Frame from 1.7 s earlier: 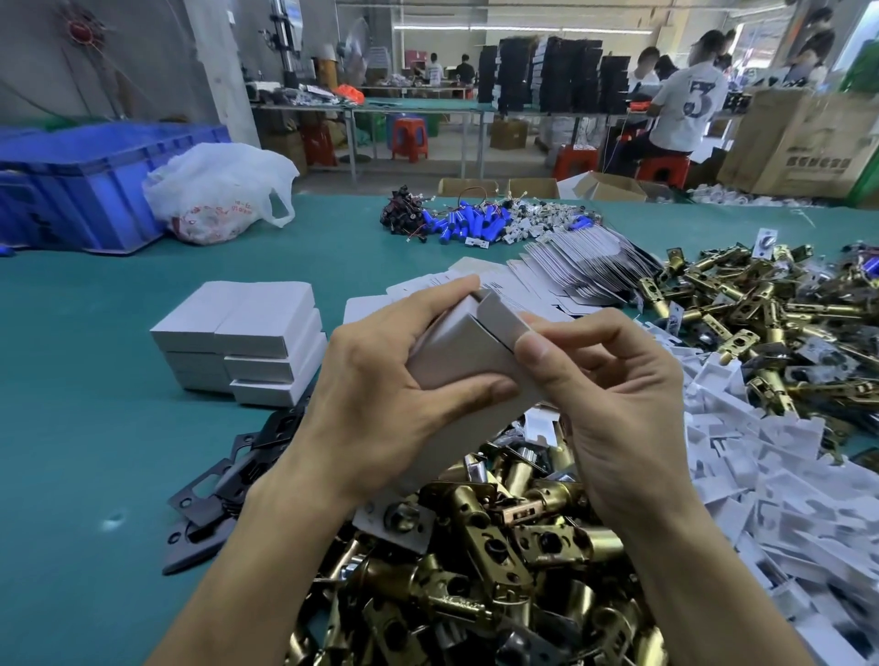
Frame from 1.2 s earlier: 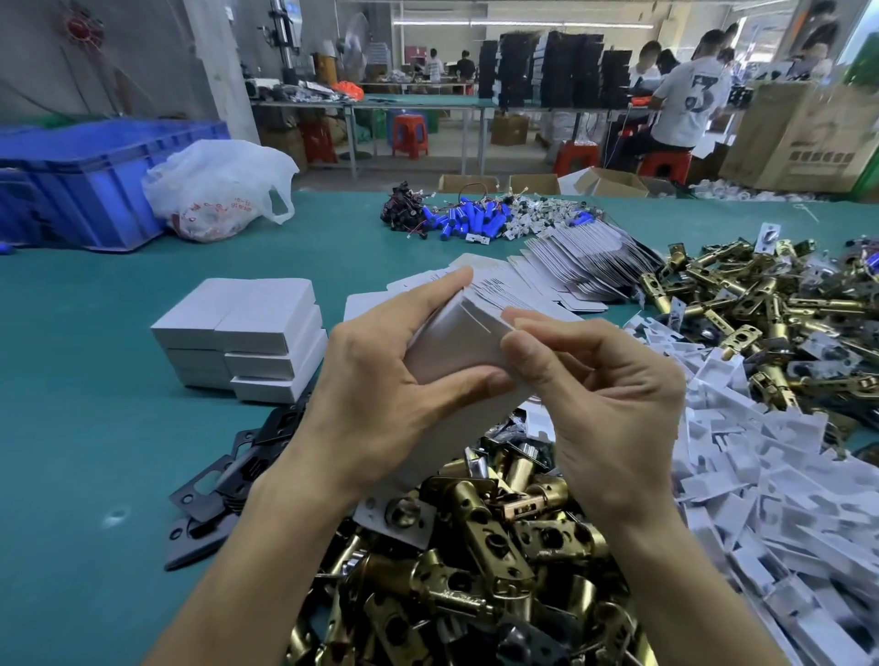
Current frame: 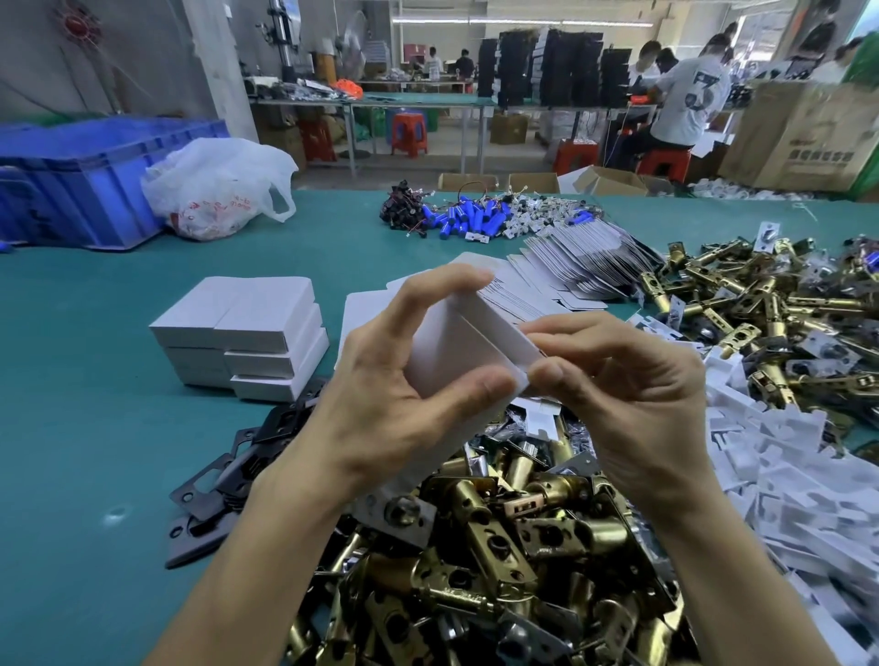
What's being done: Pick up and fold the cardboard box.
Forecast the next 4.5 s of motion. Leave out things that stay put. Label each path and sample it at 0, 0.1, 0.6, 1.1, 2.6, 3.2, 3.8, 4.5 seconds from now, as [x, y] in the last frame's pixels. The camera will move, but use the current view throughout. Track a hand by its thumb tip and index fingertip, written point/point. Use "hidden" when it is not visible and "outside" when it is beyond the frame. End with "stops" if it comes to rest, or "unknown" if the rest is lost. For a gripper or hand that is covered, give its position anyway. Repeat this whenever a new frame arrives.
white cardboard box: [464, 360] [470, 364] [468, 363] [471, 364] [430, 306] [503, 374] [496, 362] [391, 312]
left hand: [531, 385]/[495, 262] [539, 447]/[495, 279] [517, 410]/[477, 281] [520, 401]/[457, 303] [419, 287]/[368, 260] [570, 442]/[514, 298] [513, 402]/[515, 353] [410, 297]/[364, 267]
right hand: [547, 361]/[531, 333] [534, 358]/[522, 350] [523, 365]/[515, 338] [477, 387]/[483, 340] [488, 366]/[498, 309] [547, 310]/[517, 287] [480, 353]/[521, 288] [422, 567]/[393, 479]

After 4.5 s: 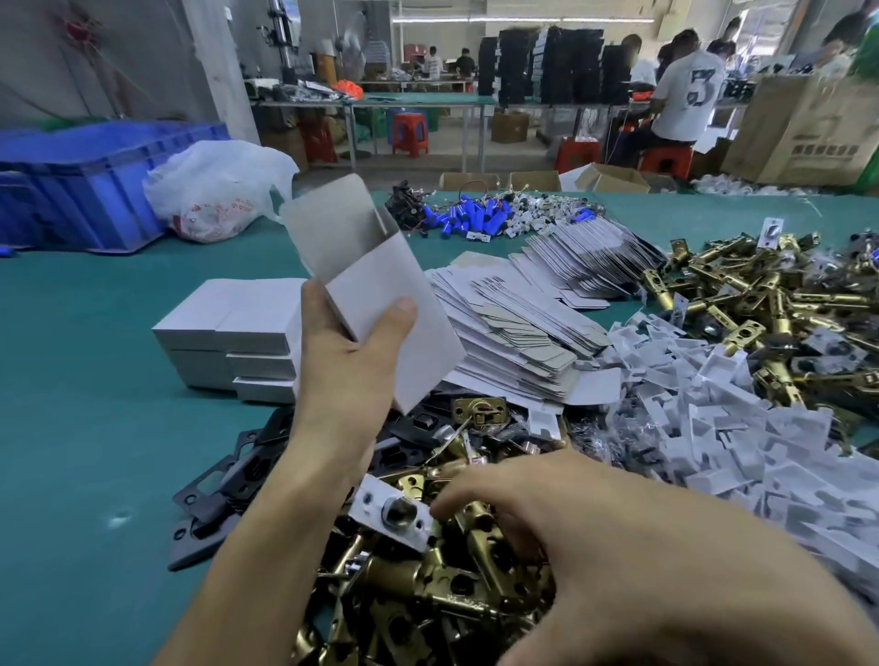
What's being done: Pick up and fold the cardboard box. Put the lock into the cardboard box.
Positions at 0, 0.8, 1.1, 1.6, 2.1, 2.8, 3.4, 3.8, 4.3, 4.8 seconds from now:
white cardboard box: [391, 313] [447, 304] [440, 316] [470, 335] [458, 334] [459, 334] [451, 336] [432, 325] [452, 341] [468, 354]
brass door latch: [488, 552] [536, 374] [629, 314] [522, 228] [452, 280] hidden hidden hidden hidden hidden
left hand: [410, 297]/[364, 268] [505, 390]/[472, 353] [475, 382]/[453, 343] [493, 421]/[470, 343] [495, 412]/[460, 342] [495, 399]/[465, 330] [470, 388]/[463, 326] [482, 395]/[455, 336] [491, 410]/[472, 338] [502, 430]/[489, 354]
right hand: [424, 569]/[395, 481] [556, 335]/[538, 318] [697, 260]/[676, 243] [560, 170]/[561, 121] [442, 274]/[464, 276] [419, 302]/[431, 296] [447, 330]/[457, 286] [492, 295]/[507, 225] [625, 404]/[641, 386] [681, 437]/[638, 393]

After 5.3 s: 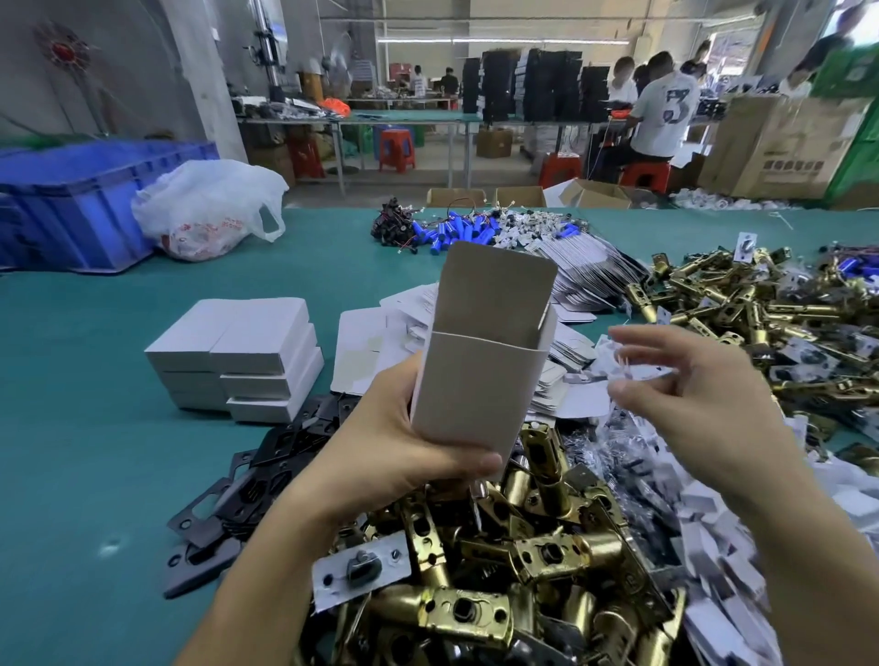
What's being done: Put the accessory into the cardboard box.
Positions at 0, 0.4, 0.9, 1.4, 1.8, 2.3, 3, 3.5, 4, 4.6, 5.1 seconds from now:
white cardboard box: [477, 378] [490, 387] [474, 373] [435, 368] [441, 364] [450, 362] [440, 368] [444, 366] [457, 363] [443, 345] [530, 332]
white plastic insert: [635, 373] [619, 336] [524, 315] [460, 286] [481, 289] [484, 307] [466, 311] hidden hidden hidden hidden
left hand: [499, 469]/[493, 393] [506, 470]/[509, 393] [500, 451]/[488, 378] [477, 446]/[460, 377] [479, 416]/[442, 355] [474, 414]/[458, 357] [479, 422]/[450, 366] [480, 424]/[450, 361] [484, 419]/[461, 351] [484, 415]/[468, 352] [425, 375]/[416, 378]
right hand: [607, 381]/[603, 326] [643, 291]/[657, 274] [515, 255]/[530, 268] [450, 222]/[468, 234] [472, 236]/[482, 241] [490, 260]/[477, 262] [454, 260]/[449, 268] [479, 282]/[463, 261] [495, 270]/[494, 312] [460, 461]/[446, 375] [502, 434]/[513, 365]

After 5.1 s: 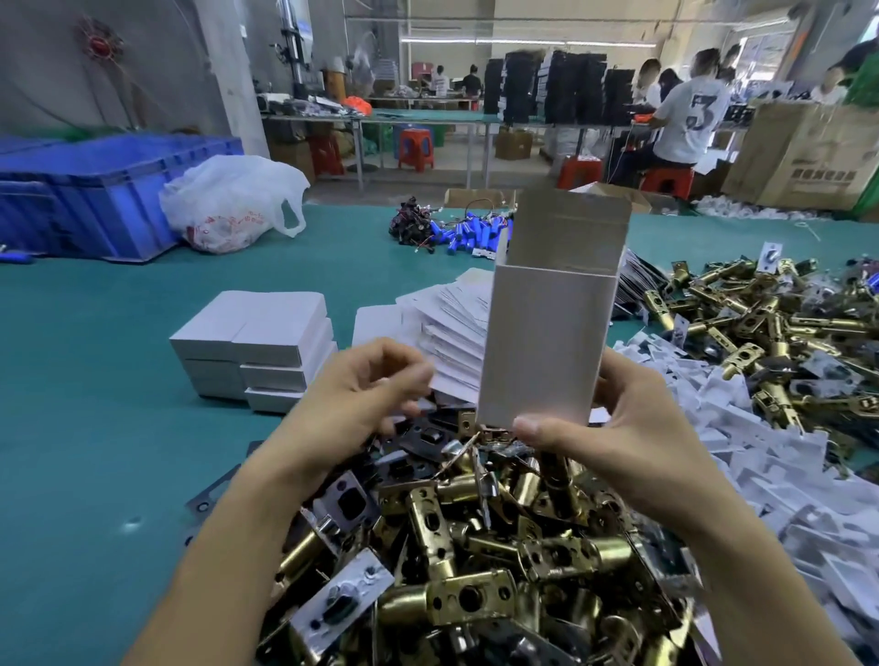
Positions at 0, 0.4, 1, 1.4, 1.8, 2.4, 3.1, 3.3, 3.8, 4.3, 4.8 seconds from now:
white cardboard box: [547, 334] [556, 338] [554, 339] [552, 342] [558, 338] [550, 380] [531, 361] [511, 349] [458, 366] [502, 430] [494, 445]
black strike plate: hidden hidden hidden hidden [383, 400] [394, 355] [445, 415] [480, 420] [472, 422] [584, 386] [522, 306]
left hand: [441, 372]/[431, 375] [404, 432]/[390, 444] [379, 446]/[339, 417] [378, 428]/[374, 390] [373, 389]/[384, 390] [353, 347]/[422, 352] [451, 381]/[435, 361] [486, 398]/[458, 389] [518, 403]/[487, 388] [506, 458]/[530, 350] [522, 494]/[509, 413]
right hand: [516, 434]/[529, 367] [516, 441]/[541, 369] [523, 438]/[539, 364] [528, 442]/[539, 369] [522, 435]/[542, 367] [553, 489]/[535, 404] [526, 463]/[531, 402] [494, 458]/[508, 399] [489, 459]/[526, 369] [588, 380]/[582, 375] [525, 293]/[528, 286]

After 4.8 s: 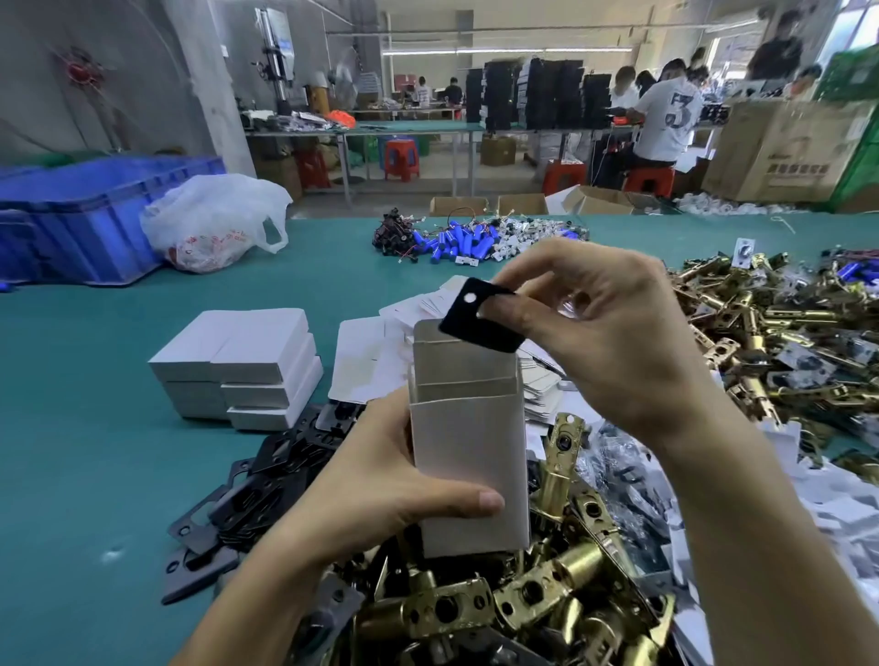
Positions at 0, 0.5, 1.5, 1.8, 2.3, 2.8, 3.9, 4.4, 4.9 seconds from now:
white cardboard box: [468, 453] [467, 449] [470, 457] [472, 460] [473, 458] [471, 458] [465, 453] [451, 423] [465, 439]
black strike plate: [485, 316] [460, 372] [454, 382] [449, 397] [455, 395] hidden hidden hidden hidden
left hand: [496, 501]/[483, 421] [502, 489]/[478, 382] [498, 500]/[478, 388] [501, 501]/[479, 377] [501, 502]/[486, 378] [501, 502]/[483, 383] [497, 496]/[476, 384] [494, 471]/[457, 395] [498, 484]/[483, 429]
right hand: [487, 303]/[489, 296] [458, 359]/[453, 352] [455, 371]/[446, 361] [450, 388]/[443, 377] [458, 386]/[454, 382] [491, 380]/[432, 400] [439, 458]/[422, 426] [619, 443]/[597, 419] [608, 450]/[605, 425]

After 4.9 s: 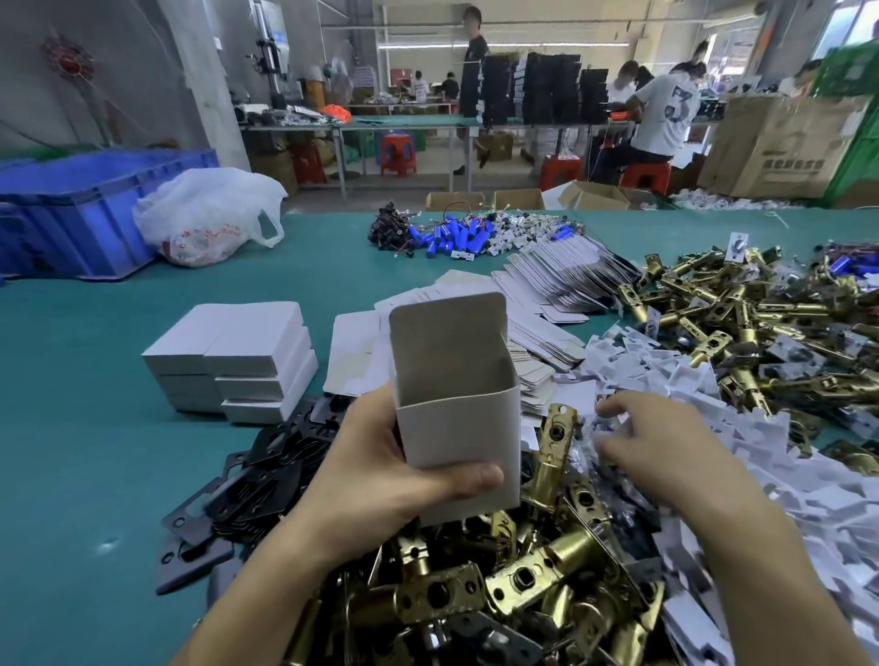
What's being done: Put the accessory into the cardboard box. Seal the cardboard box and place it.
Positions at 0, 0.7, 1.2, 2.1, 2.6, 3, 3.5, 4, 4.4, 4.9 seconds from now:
white cardboard box: [457, 428] [473, 443] [476, 442] [474, 448] [473, 447] [476, 446] [473, 451] [468, 452] [472, 456] [477, 456]
small clear bag of screws: [607, 433] [618, 367] [482, 363] [448, 394] [462, 386] [473, 380] [471, 382] [465, 385] hidden hidden
left hand: [490, 473]/[476, 418] [510, 493]/[490, 403] [511, 491]/[492, 399] [496, 484]/[488, 408] [499, 481]/[484, 404] [513, 483]/[427, 350] [511, 488]/[453, 384] [474, 409]/[446, 389] [483, 420]/[442, 368] [465, 401]/[446, 371]
right hand: [601, 441]/[598, 416] [638, 354]/[641, 362] [473, 327]/[461, 329] [431, 435]/[453, 420] [445, 443]/[434, 406] [494, 398]/[494, 330] [507, 406]/[494, 383] [497, 382]/[493, 366] [504, 361]/[487, 367] [497, 382]/[485, 361]

